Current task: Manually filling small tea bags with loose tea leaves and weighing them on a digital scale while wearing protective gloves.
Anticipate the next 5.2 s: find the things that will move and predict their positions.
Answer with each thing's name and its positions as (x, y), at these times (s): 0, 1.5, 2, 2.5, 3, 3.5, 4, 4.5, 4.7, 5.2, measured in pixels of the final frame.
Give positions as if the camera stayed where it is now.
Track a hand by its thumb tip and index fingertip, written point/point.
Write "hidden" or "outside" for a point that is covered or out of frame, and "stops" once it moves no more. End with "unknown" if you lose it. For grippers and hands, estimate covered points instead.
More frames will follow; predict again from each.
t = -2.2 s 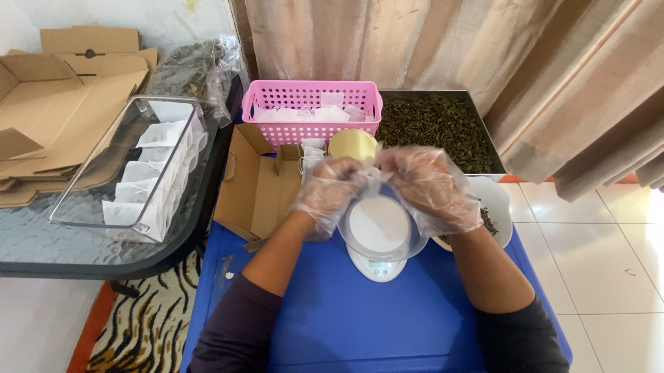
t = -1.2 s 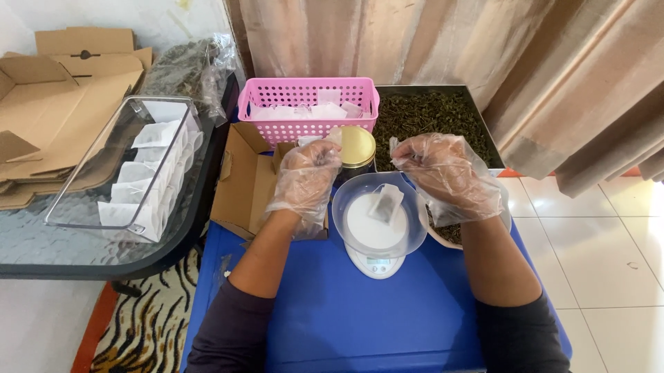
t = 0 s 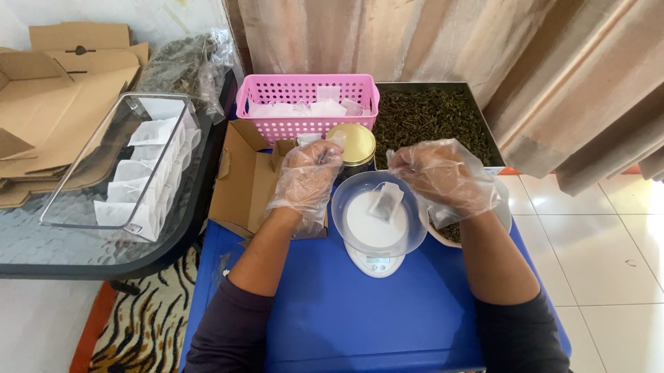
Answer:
filled white tea bag: (385, 201) (380, 205) (366, 191) (308, 177) (312, 178) (311, 180) (317, 177) (325, 172) stops
left hand: (339, 156)/(341, 149) (344, 155)/(346, 152) (360, 180)/(358, 178) (306, 169)/(301, 170) (313, 180)/(303, 174) (300, 170)/(296, 160) (326, 154)/(320, 151) (324, 90)/(313, 85) (329, 98)/(322, 93) (338, 116)/(318, 108)
right hand: (403, 168)/(391, 164) (384, 189)/(375, 177) (367, 172)/(365, 160) (389, 142)/(397, 157) (388, 155)/(382, 151) (398, 149)/(392, 146) (409, 156)/(405, 151) (432, 141)/(424, 137) (435, 140)/(430, 137) (439, 139)/(433, 139)

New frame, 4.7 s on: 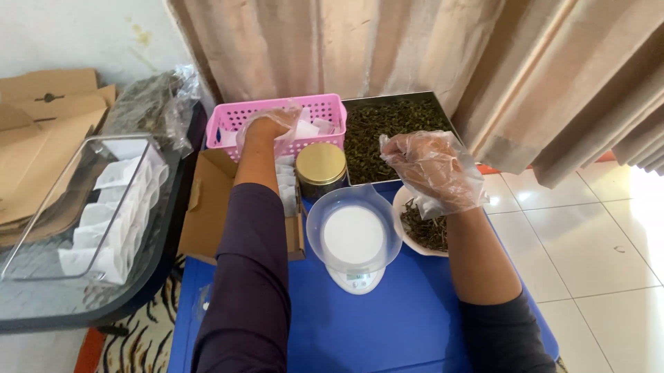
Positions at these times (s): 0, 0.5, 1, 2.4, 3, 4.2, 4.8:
white drawstring tea bag: hidden hidden hidden (288, 112) (310, 126) (334, 145) (332, 193)
empty white tea bag: hidden hidden hidden hidden (315, 115) (273, 126) (273, 126)
left hand: (294, 122)/(289, 117) (302, 139)/(285, 132) (302, 125)/(286, 123) (264, 114)/(259, 102) (295, 116)/(304, 105) (302, 146)/(299, 151) (318, 180)/(323, 163)
right hand: (390, 159)/(386, 156) (394, 158)/(389, 158) (397, 156)/(392, 156) (409, 148)/(411, 145) (408, 170)/(390, 150) (349, 152)/(341, 147) (353, 177)/(345, 175)

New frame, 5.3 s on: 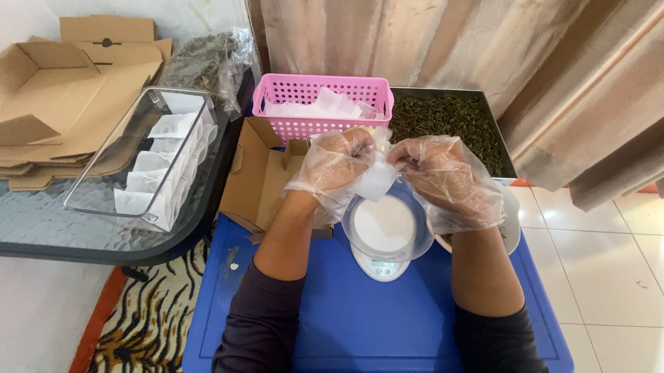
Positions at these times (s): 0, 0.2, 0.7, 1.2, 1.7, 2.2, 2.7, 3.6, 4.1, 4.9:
white drawstring tea bag: (376, 180) (374, 178) (376, 180) (376, 179) (370, 180) (374, 168) (373, 158) (372, 155) (372, 155) (377, 163)
left hand: (370, 160)/(369, 157) (369, 156)/(367, 154) (374, 161)/(381, 150) (375, 160)/(381, 156) (382, 167)/(389, 162) (373, 162)/(378, 153) (362, 145)/(353, 149) (361, 142)/(351, 143) (360, 142)/(349, 146) (357, 144)/(354, 158)
right hand: (394, 162)/(388, 158) (387, 161)/(387, 155) (400, 160)/(388, 155) (395, 166)/(385, 162) (378, 184)/(371, 178) (390, 174)/(379, 174) (382, 171)/(371, 164) (430, 154)/(425, 151) (430, 132)/(433, 133) (416, 156)/(403, 150)

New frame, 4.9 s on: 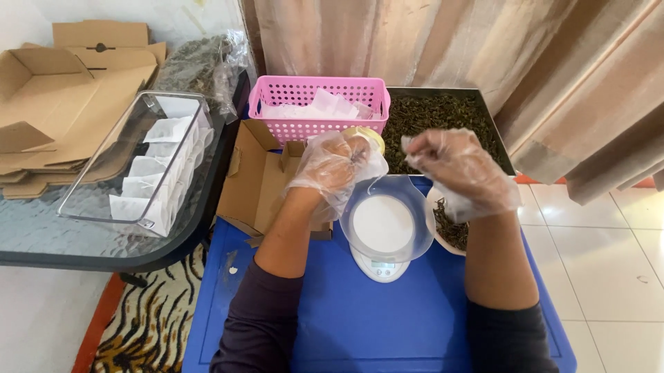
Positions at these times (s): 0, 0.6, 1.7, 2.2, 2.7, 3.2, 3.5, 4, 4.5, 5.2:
left hand: (354, 145)/(351, 159) (364, 160)/(356, 162) (379, 161)/(373, 158) (377, 150)/(378, 152) (374, 155)/(375, 157) (375, 157)/(374, 152) (374, 170)/(376, 154) (363, 157)/(356, 161) (364, 156)/(358, 158) (356, 154)/(348, 157)
right hand: (413, 156)/(400, 150) (400, 170)/(389, 168) (387, 160)/(388, 162) (383, 169)/(378, 166) (371, 169)/(377, 168) (375, 165)/(390, 166) (374, 167)/(377, 167) (370, 179)/(367, 168) (385, 167)/(373, 166) (434, 136)/(431, 132)

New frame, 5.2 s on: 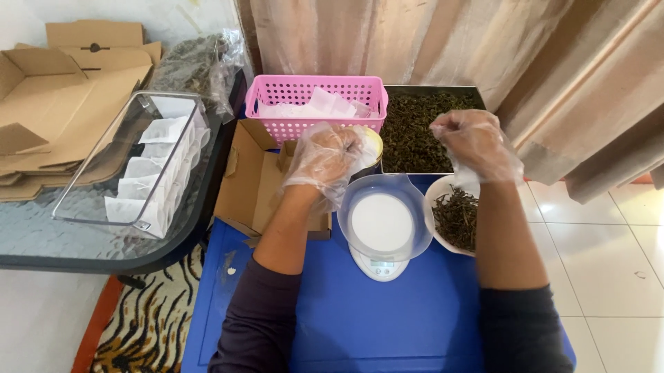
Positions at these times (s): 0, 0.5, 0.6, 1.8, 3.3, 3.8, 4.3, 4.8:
right hand: (432, 134)/(430, 130) (410, 147)/(406, 142) (414, 143)/(413, 139) (410, 142)/(407, 141) (398, 145)/(388, 141) (408, 138)/(401, 138) (427, 132)/(422, 130) (417, 145)/(417, 144)

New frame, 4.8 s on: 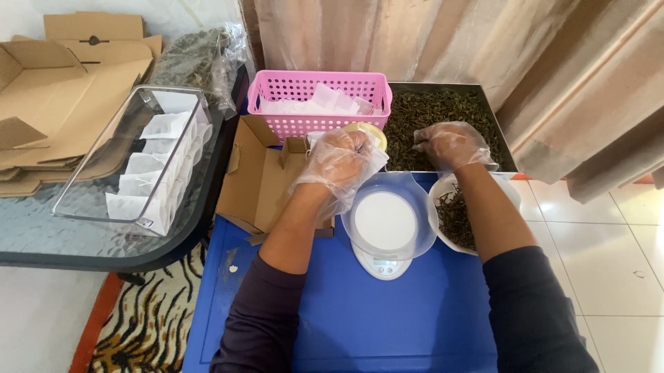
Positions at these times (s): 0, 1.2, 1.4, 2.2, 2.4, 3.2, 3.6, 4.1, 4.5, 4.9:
right hand: (421, 145)/(421, 143) (392, 142)/(387, 145) (385, 163)/(383, 157) (419, 152)/(420, 147) (420, 137)/(420, 135) (407, 151)/(391, 143) (422, 137)/(419, 136) (420, 145)/(418, 143) (424, 131)/(429, 130) (432, 131)/(434, 126)

